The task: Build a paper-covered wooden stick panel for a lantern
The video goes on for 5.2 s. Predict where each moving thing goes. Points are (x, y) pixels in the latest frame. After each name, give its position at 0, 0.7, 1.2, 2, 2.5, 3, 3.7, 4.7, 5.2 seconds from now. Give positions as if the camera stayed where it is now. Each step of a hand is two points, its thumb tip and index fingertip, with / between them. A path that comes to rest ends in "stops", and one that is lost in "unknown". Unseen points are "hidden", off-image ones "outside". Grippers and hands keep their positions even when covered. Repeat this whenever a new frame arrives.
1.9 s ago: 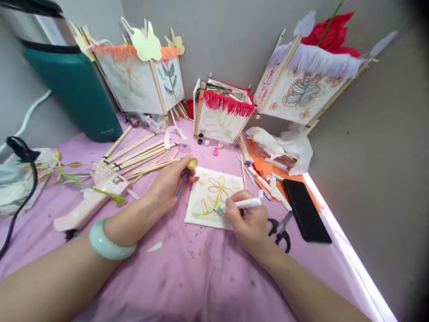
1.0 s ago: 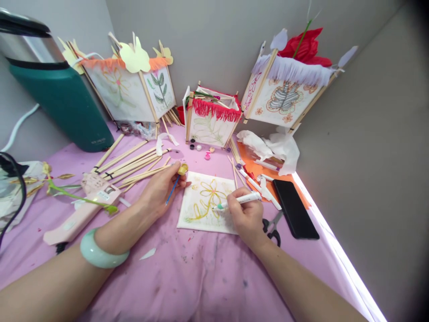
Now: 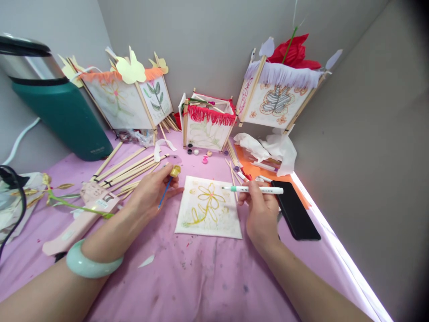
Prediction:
paper panel with yellow flower drawing: (209, 207) (209, 207) (207, 174) (205, 148) stops
white marker with mint green tip: (253, 190) (247, 188) (250, 171) (241, 174) (233, 179) (237, 176) (227, 182) (230, 195) (230, 195)
thin blue paintbrush: (164, 195) (164, 192) (168, 177) (172, 174) (185, 183) (196, 192) (197, 202) (200, 199) (213, 199)
small yellow paint pot: (176, 171) (174, 169) (174, 151) (179, 154) (192, 169) (197, 177) (203, 186) (202, 185) (197, 179)
small blue paint pot: hidden hidden hidden hidden (182, 167) (191, 186) (192, 186) (192, 188) (186, 182)
left hand: (172, 165)/(177, 172) (171, 165)/(176, 169) (176, 142)/(176, 151) (180, 146)/(180, 154) (194, 166)/(193, 169) (199, 174)/(200, 174) (209, 192)/(208, 182) (209, 193)/(209, 183) (202, 182)/(198, 176)
right hand: (253, 182)/(246, 188) (244, 178)/(241, 189) (247, 164)/(239, 173) (239, 168)/(233, 172) (226, 179)/(225, 176) (231, 174)/(230, 174) (221, 184)/(218, 176) (203, 204)/(205, 212) (223, 188)/(226, 187)

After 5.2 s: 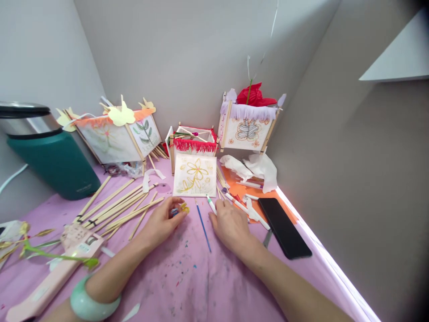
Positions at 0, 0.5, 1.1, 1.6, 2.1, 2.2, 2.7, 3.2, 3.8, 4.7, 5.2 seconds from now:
small yellow paint pot: (184, 207) (185, 216) (187, 214) (189, 213) (192, 211) (193, 211) (194, 209) (190, 201) (179, 192) (193, 204) (196, 211)
small blue paint pot: (174, 212) (176, 218) (176, 213) (180, 211) (183, 209) (184, 209) (186, 209) (181, 202) (172, 197) (186, 208) (189, 214)
black-handled scissors: (267, 241) (267, 241) (267, 241) (267, 241) (262, 271) (258, 275) outside hidden (184, 236) (194, 237) (197, 241)
left hand: (189, 211)/(186, 204) (182, 222)/(182, 213) (184, 214)/(184, 209) unknown
right hand: (212, 213)/(215, 211) (232, 201)/(234, 204) (248, 196)/(250, 201) (258, 192)/(260, 196) (264, 253)/(270, 263) (258, 250)/(269, 261) (277, 318)/(270, 304) (202, 271)/(195, 246) (195, 234)/(190, 235) (191, 236)/(190, 241) (193, 235)/(195, 248)

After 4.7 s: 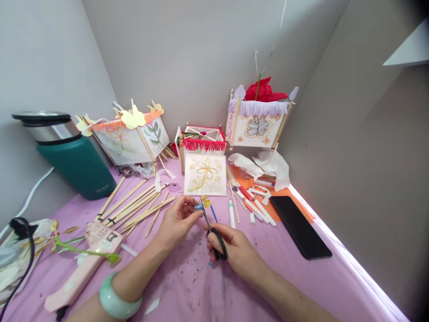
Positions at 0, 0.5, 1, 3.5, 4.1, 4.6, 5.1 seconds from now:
paper panel with yellow flower drawing: (205, 174) (205, 174) (205, 174) (205, 174) (205, 174) (205, 174) (188, 150)
small blue paint pot: (198, 207) (201, 213) (197, 209) (191, 218) stops
left hand: (205, 212)/(197, 206) (207, 217)/(199, 215) (201, 214)/(196, 212) outside (197, 217)/(197, 206) (186, 186)/(187, 180) (164, 165)/(166, 166)
right hand: (206, 234)/(204, 238) (207, 233)/(209, 245) (208, 237)/(208, 241) unknown

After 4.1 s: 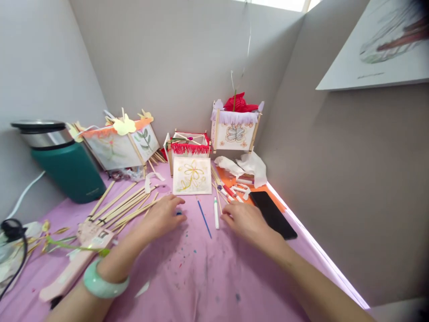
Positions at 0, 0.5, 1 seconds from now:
paper panel with yellow flower drawing: (192, 175) (192, 176) (176, 153)
left hand: (184, 212)/(185, 204) (174, 186)/(176, 181) (154, 167)/(156, 169)
right hand: (225, 213)/(225, 218) (211, 182)/(209, 182) (215, 178)/(212, 173)

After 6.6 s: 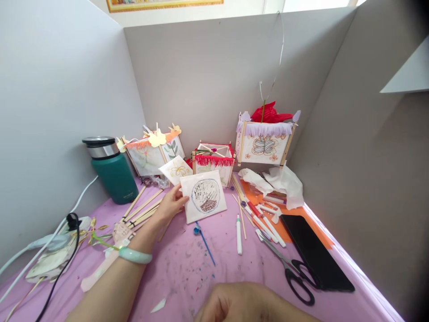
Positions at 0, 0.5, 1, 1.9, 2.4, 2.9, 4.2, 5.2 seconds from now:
paper panel with dark circular drawing: (204, 196) (205, 195) (206, 193) (206, 193) (199, 185) (201, 187) (215, 202) (216, 204)
thin blue paintbrush: (206, 243) (206, 243) (206, 243) (206, 243) (203, 236) (210, 229) (227, 207) (226, 211)
left hand: (193, 198)/(190, 183) (193, 197)/(191, 181) (191, 200)/(192, 188) (191, 198)/(191, 185) (187, 194)/(185, 181) (190, 195)/(188, 182) (202, 207)/(204, 193) (204, 208)/(205, 194)

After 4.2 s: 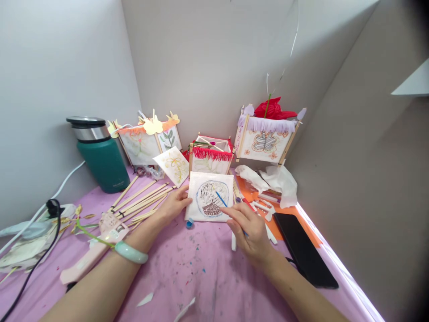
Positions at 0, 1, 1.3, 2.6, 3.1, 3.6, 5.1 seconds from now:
thin blue paintbrush: (224, 202) (223, 206) (218, 210) (212, 214) (226, 215) (207, 229) (194, 257)
red and white marker: (250, 207) (250, 207) (250, 207) (250, 207) (250, 207) (250, 207) (251, 191)
right hand: (230, 221)/(221, 210) (228, 219)/(220, 211) (225, 222)/(218, 215) (220, 227)/(212, 219) (237, 219)/(228, 218) (201, 250)/(208, 251) (253, 198)/(255, 201)

